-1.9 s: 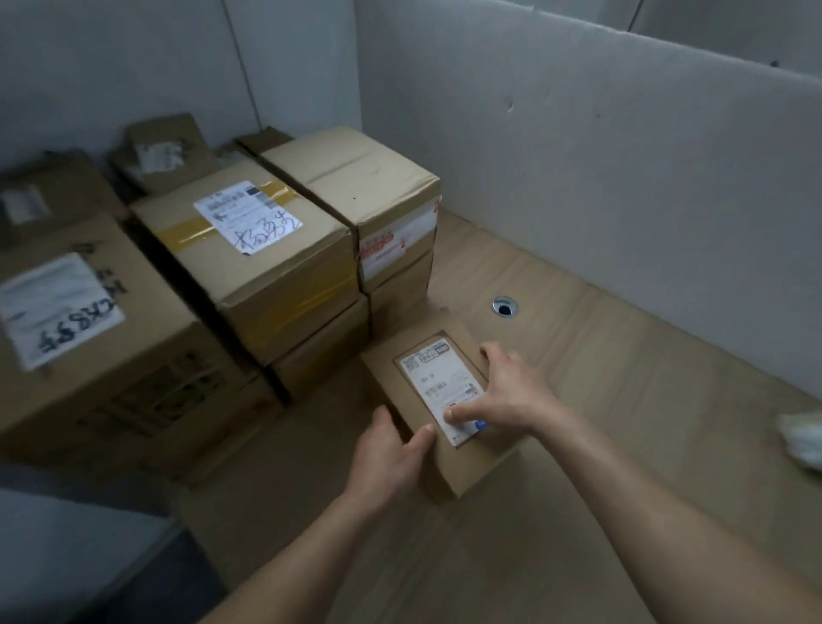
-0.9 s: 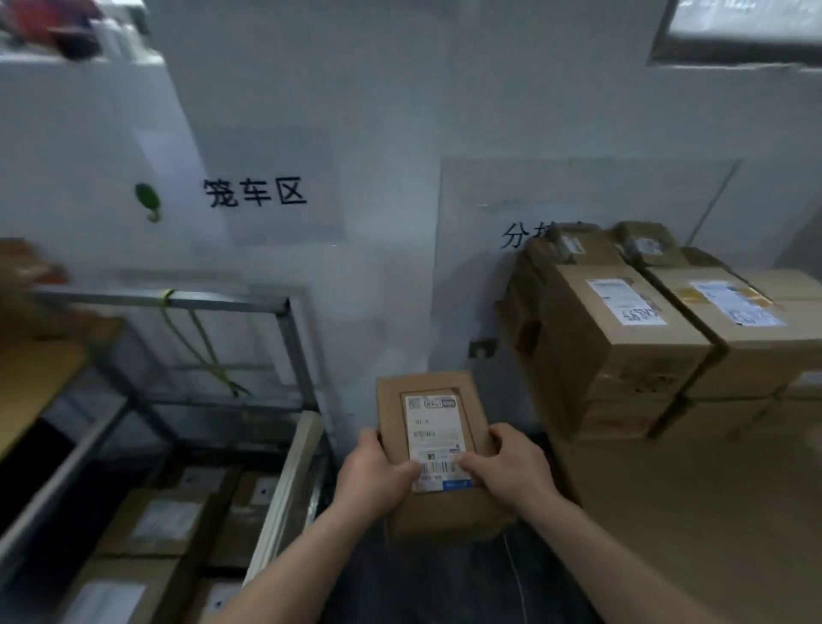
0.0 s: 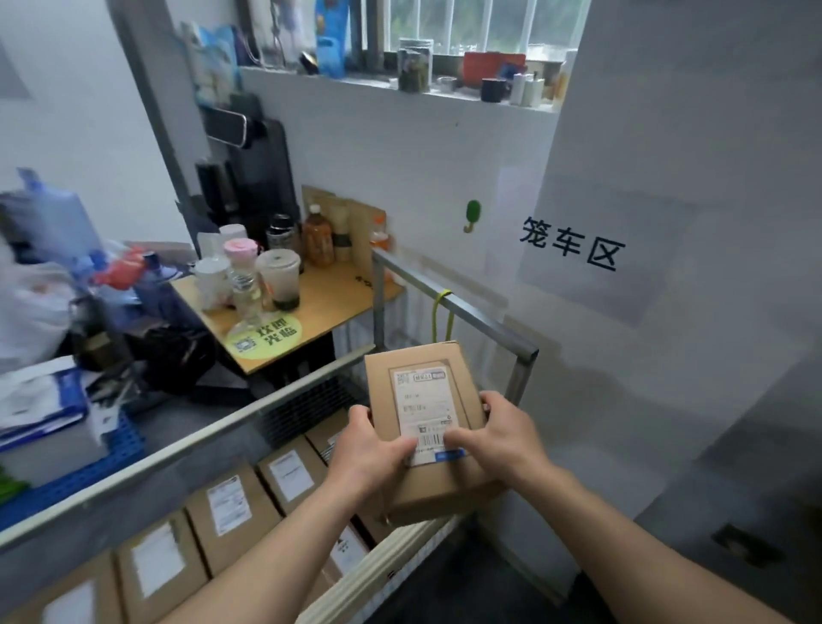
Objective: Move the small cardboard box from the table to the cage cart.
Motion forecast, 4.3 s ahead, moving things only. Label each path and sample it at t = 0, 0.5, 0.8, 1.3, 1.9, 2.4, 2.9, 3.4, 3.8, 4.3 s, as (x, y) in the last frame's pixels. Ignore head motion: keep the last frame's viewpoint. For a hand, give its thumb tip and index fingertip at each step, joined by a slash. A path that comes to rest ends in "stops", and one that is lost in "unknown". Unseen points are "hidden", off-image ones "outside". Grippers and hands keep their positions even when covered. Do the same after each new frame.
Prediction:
small cardboard box with blue-cornered label: (430, 427) (374, 376) (373, 389) (391, 421) (381, 413) stops
left hand: (416, 435)/(383, 415) (368, 392)/(344, 377) (364, 405)/(343, 389) (383, 439)/(370, 422) (380, 428)/(366, 419) (372, 440)/(362, 427) (367, 436)/(360, 424) (336, 383)/(321, 369) (343, 343)/(329, 325) (435, 337)/(420, 307)
right hand: (439, 435)/(463, 403) (380, 384)/(402, 356) (381, 391)/(398, 369) (398, 419)/(410, 401) (395, 412)/(406, 386) (387, 424)/(391, 402) (385, 421)/(395, 406) (350, 375)/(357, 375) (351, 329)/(366, 336) (445, 327)/(470, 343)

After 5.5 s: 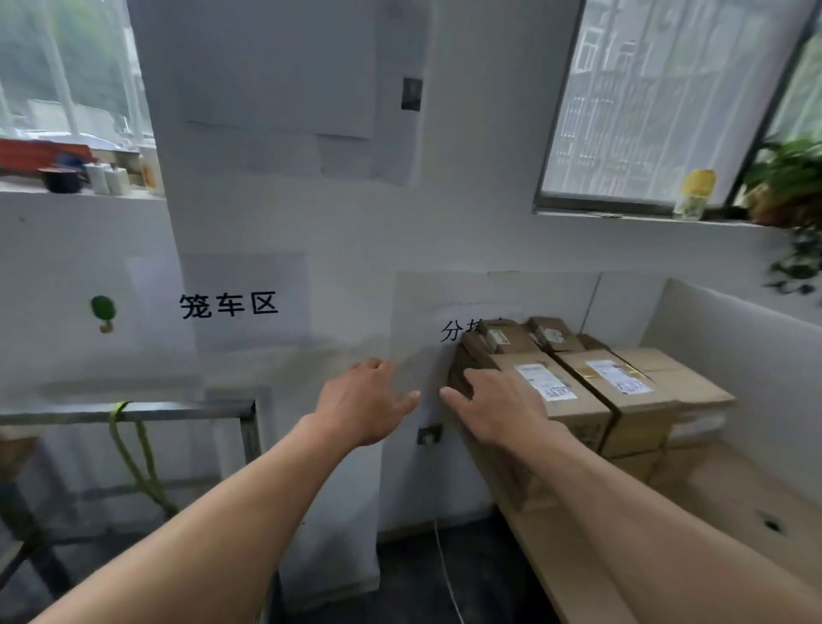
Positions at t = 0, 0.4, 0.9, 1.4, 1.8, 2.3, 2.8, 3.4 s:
printed cardboard box with black marker on its label: (550, 401) (550, 401) (550, 401) (550, 401) (544, 396) (497, 406) (235, 583) hidden
left hand: (416, 389)/(391, 362) (487, 389)/(460, 365) (538, 384)/(512, 373) (537, 392)/(512, 384) (538, 399)/(511, 392) (484, 403)/(454, 393) (203, 594)/(117, 596) unknown
right hand: (443, 384)/(469, 391) (517, 387)/(537, 382) (566, 380)/(580, 385) (554, 388)/(567, 389) (547, 389)/(565, 385) (496, 392)/(522, 378) (226, 557)/(293, 485) unknown

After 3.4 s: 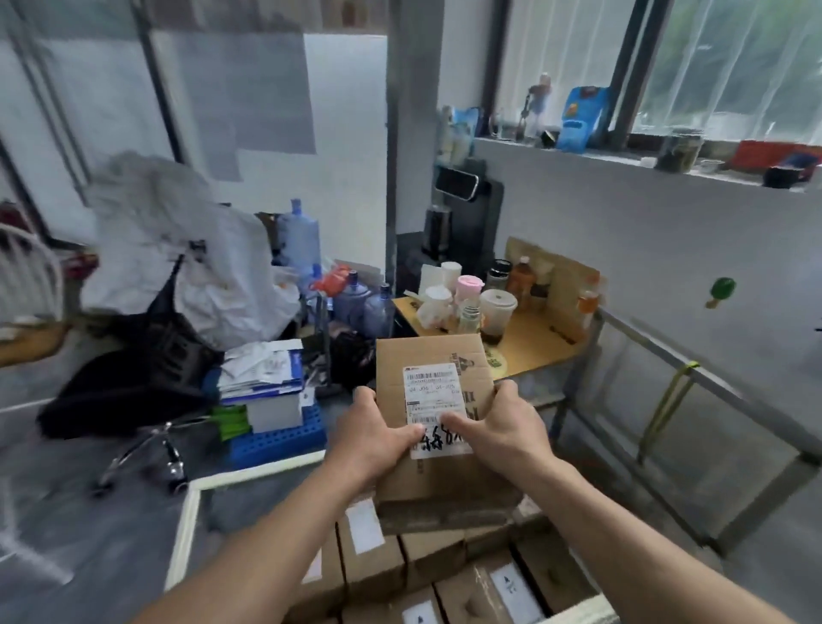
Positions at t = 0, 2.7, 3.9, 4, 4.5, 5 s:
printed cardboard box with black marker on its label: (439, 425) outside hidden hidden hidden hidden
left hand: (425, 423)/(383, 397) outside (477, 458)/(458, 426) (516, 455)/(494, 419) outside outside
right hand: (441, 412)/(485, 396) outside (484, 455)/(510, 451) (525, 454)/(556, 461) outside outside

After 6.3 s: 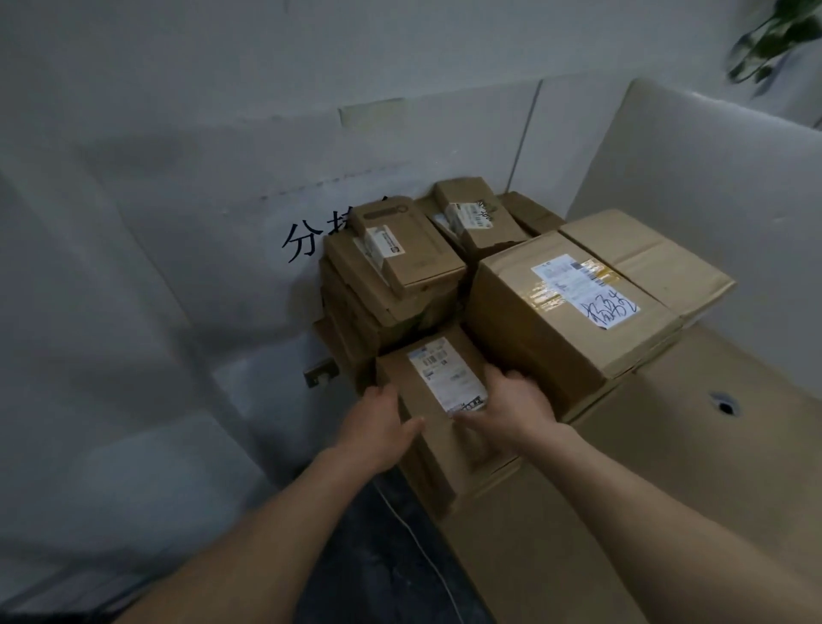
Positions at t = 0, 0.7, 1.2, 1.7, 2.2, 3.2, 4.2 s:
creased cardboard box with white barcode label: (446, 409) (440, 449) (376, 593) outside hidden hidden outside
left hand: (424, 413)/(402, 389) (432, 464)/(384, 437) outside/(249, 604) unknown
right hand: (452, 409)/(481, 372) (453, 452)/(484, 424) (385, 566)/(423, 507) outside unknown

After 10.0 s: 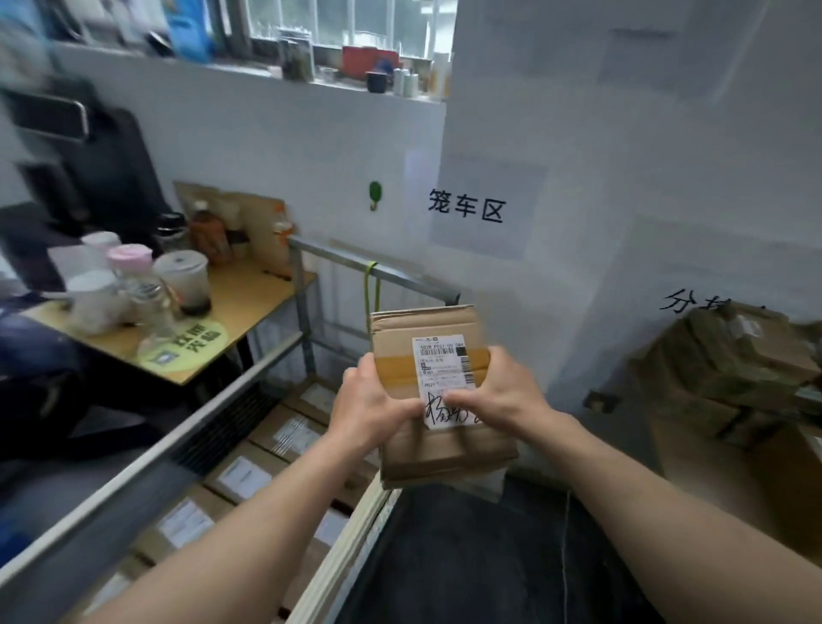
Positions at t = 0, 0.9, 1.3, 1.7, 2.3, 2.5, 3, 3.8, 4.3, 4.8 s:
cardboard box with yellow tape: (441, 392) (186, 513) (215, 593) (239, 619) outside outside outside hidden hidden hidden
left hand: (426, 402)/(384, 362) (182, 551)/(116, 538) outside outside outside outside outside (327, 382)/(303, 345) (574, 348)/(543, 305) (798, 392)/(748, 343)
right hand: (439, 398)/(474, 364) (190, 527)/(211, 471) (222, 595)/(228, 549) (243, 612)/(250, 571) (245, 620)/(251, 585) outside/(250, 590) (249, 615)/(247, 584) (347, 374)/(371, 359) (601, 348)/(611, 346) outside

